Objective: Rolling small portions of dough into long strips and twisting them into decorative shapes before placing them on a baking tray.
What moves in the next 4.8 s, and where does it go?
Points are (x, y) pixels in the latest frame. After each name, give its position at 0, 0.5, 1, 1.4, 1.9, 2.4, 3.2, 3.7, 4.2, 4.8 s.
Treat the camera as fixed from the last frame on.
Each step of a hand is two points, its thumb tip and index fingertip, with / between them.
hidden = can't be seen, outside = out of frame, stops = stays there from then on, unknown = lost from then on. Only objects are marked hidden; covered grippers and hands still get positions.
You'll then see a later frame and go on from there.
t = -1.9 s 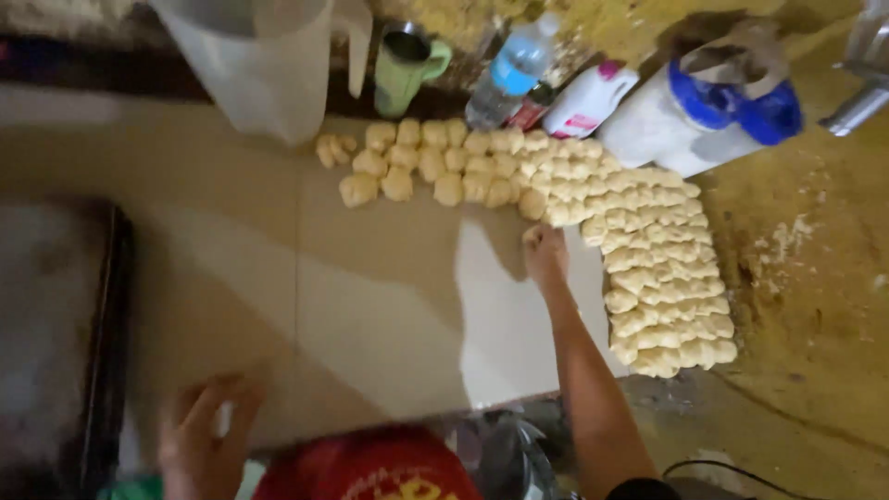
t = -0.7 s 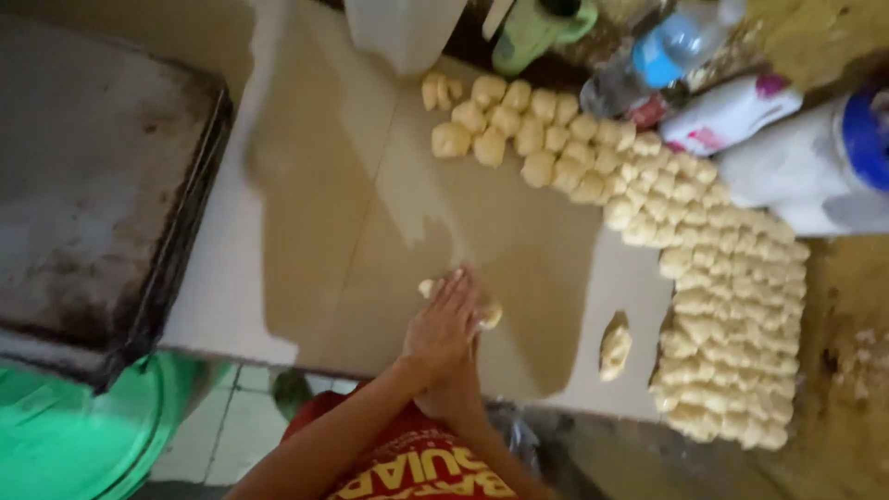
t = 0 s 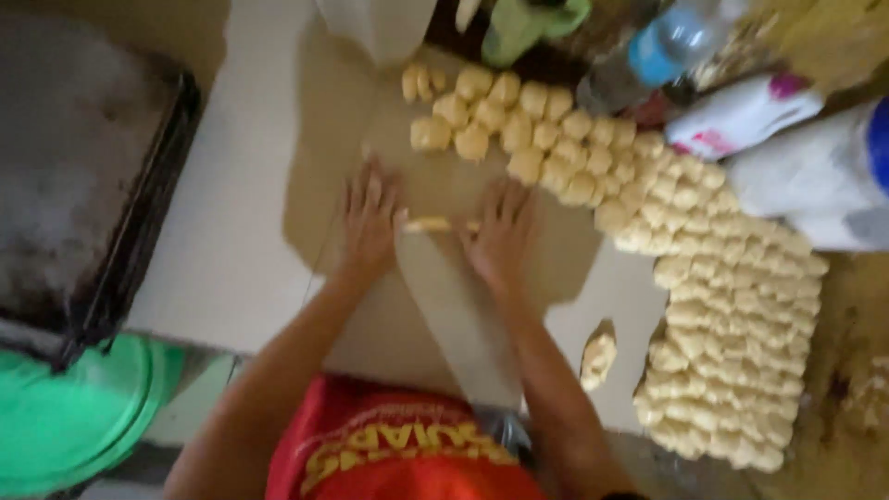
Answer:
pale dough piece: (436, 224) (440, 287) (442, 258) (421, 319) (417, 308) (407, 308) (417, 303) (414, 311) (424, 265) (425, 311)
left hand: (405, 219)/(399, 183) (453, 234)/(451, 199) (393, 228)/(396, 191) (416, 338)/(422, 306) (371, 318)/(359, 277) (337, 297)/(323, 283) (372, 317)/(340, 274) (337, 305)/(322, 282) (383, 268)/(369, 233) (325, 293)/(322, 256)
right hand: (453, 234)/(490, 188) (487, 226)/(511, 205) (500, 238)/(526, 207) (409, 376)/(438, 319) (457, 366)/(506, 321) (458, 369)/(484, 325) (462, 351)/(511, 310) (484, 378)/(506, 343) (470, 290)/(500, 257) (495, 357)/(530, 323)

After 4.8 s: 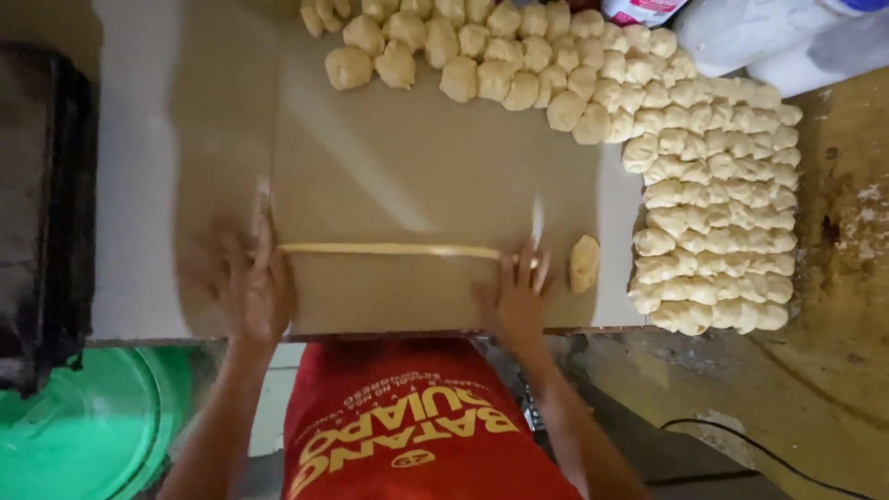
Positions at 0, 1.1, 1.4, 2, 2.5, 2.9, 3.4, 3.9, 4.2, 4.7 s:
pale dough piece: (392, 249) (390, 215) (378, 256) (395, 255) (395, 250) (382, 236) (403, 254) (423, 282) (373, 262) (347, 252)
left hand: (282, 253)/(268, 215) (292, 205)/(278, 171) (387, 250)/(382, 211) (303, 238)/(271, 207) (269, 254)/(238, 220) (248, 235)/(204, 208) (417, 270)/(408, 258) (426, 314)/(412, 284) (330, 271)/(310, 273) (319, 227)/(300, 220)
right hand: (476, 281)/(505, 239) (481, 235)/(516, 190) (380, 264)/(396, 214) (465, 264)/(497, 219) (497, 262)/(542, 228) (511, 227)/(552, 203) (538, 267)/(564, 249) (572, 244)/(583, 227) (458, 235)/(469, 228) (343, 283)/(350, 224)

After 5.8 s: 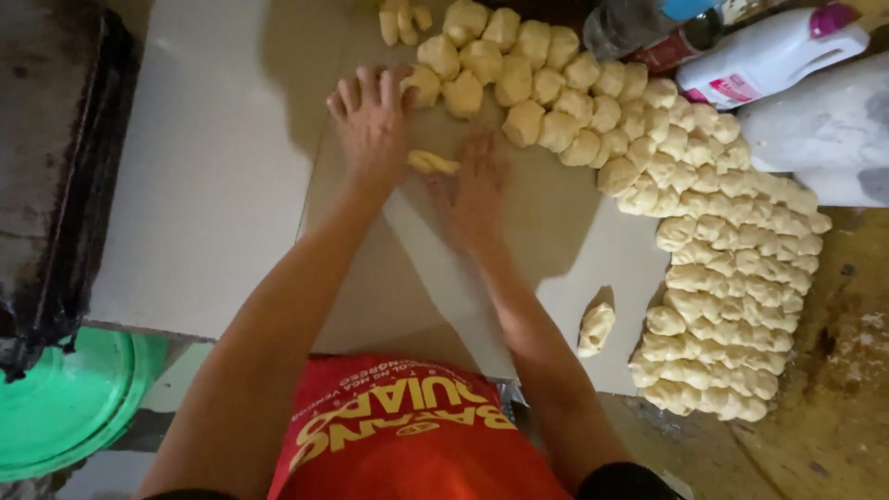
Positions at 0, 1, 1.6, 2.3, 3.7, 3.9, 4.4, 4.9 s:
pale dough piece: (431, 162) (445, 161) (444, 162) (19, 134) outside outside stops
pale dough piece: (594, 328) (594, 328) (594, 328) (594, 328) (594, 328) (594, 328) (594, 328) (498, 287)
left hand: (412, 103)/(403, 84) (495, 167)/(485, 146) (408, 175)/(408, 130) outside outside outside (6, 169)/outside (236, 316)/(260, 265)
right hand: (429, 181)/(472, 138) (487, 188)/(482, 185) (524, 177)/(522, 170) (79, 145)/(94, 122) outside outside (546, 325)/(581, 337) (520, 323)/(533, 306)

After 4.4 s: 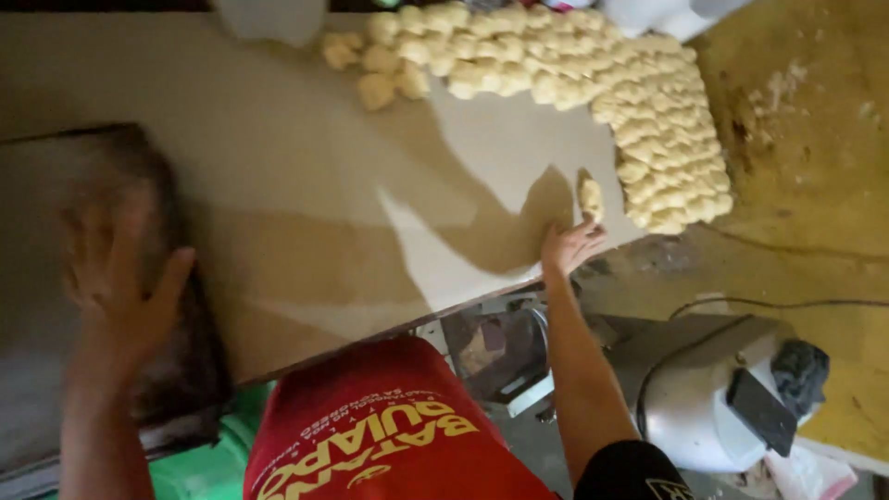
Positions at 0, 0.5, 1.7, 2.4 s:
pale dough piece: (590, 199) (517, 197) (470, 207) (479, 242)
left hand: (185, 258)/(144, 196) (371, 292)/(369, 246) (448, 211)/(436, 190) (446, 245)/(420, 212)
right hand: (556, 222)/(584, 214) (547, 205)/(545, 195) (488, 222)/(489, 178) (504, 231)/(504, 193)

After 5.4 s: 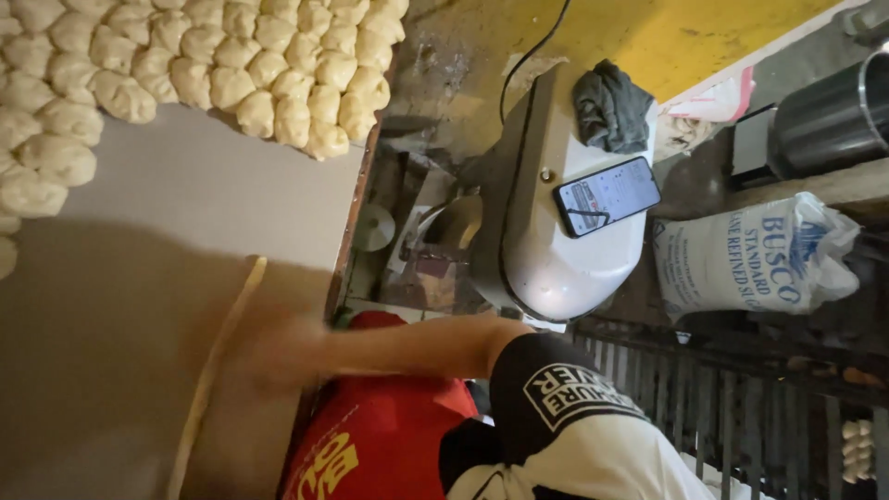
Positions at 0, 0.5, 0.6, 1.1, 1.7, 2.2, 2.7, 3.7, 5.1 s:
pale dough piece: (206, 382) (192, 388) (190, 394) (183, 420) (132, 429) (92, 434) (105, 432) (133, 418) (99, 474)
right hand: (261, 382)/(225, 359) (226, 431)/(170, 395) (222, 395)/(174, 366) (250, 331)/(225, 303) (195, 439)/(133, 422) (134, 344)/(102, 302) (112, 268)/(92, 201) (178, 215)/(138, 201) (177, 467)/(108, 453)

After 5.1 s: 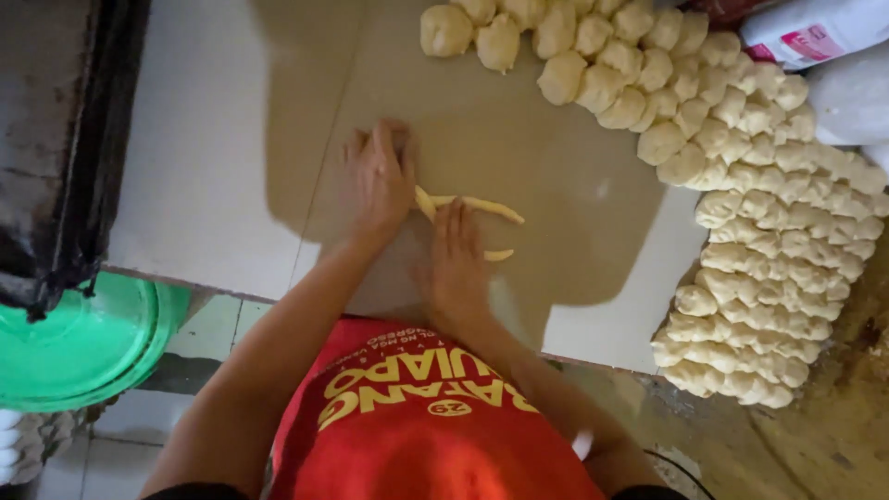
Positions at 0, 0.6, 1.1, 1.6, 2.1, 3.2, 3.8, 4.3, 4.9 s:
pale dough piece: (438, 207) (464, 150) (494, 144) (502, 147) (487, 136) (480, 148) outside outside outside
left hand: (410, 144)/(400, 134) (450, 60)/(433, 47) (478, 92)/(478, 78) (544, 171)/(535, 153) (519, 137)/(522, 128) (467, 140)/(457, 115) outside outside (47, 175)/(27, 161)
right hand: (421, 253)/(448, 206) (459, 161)/(515, 115) (504, 191)/(540, 155) (572, 171)/(576, 169) (536, 172)/(526, 164) (518, 156)/(539, 147) outside outside (193, 151)/(192, 153)

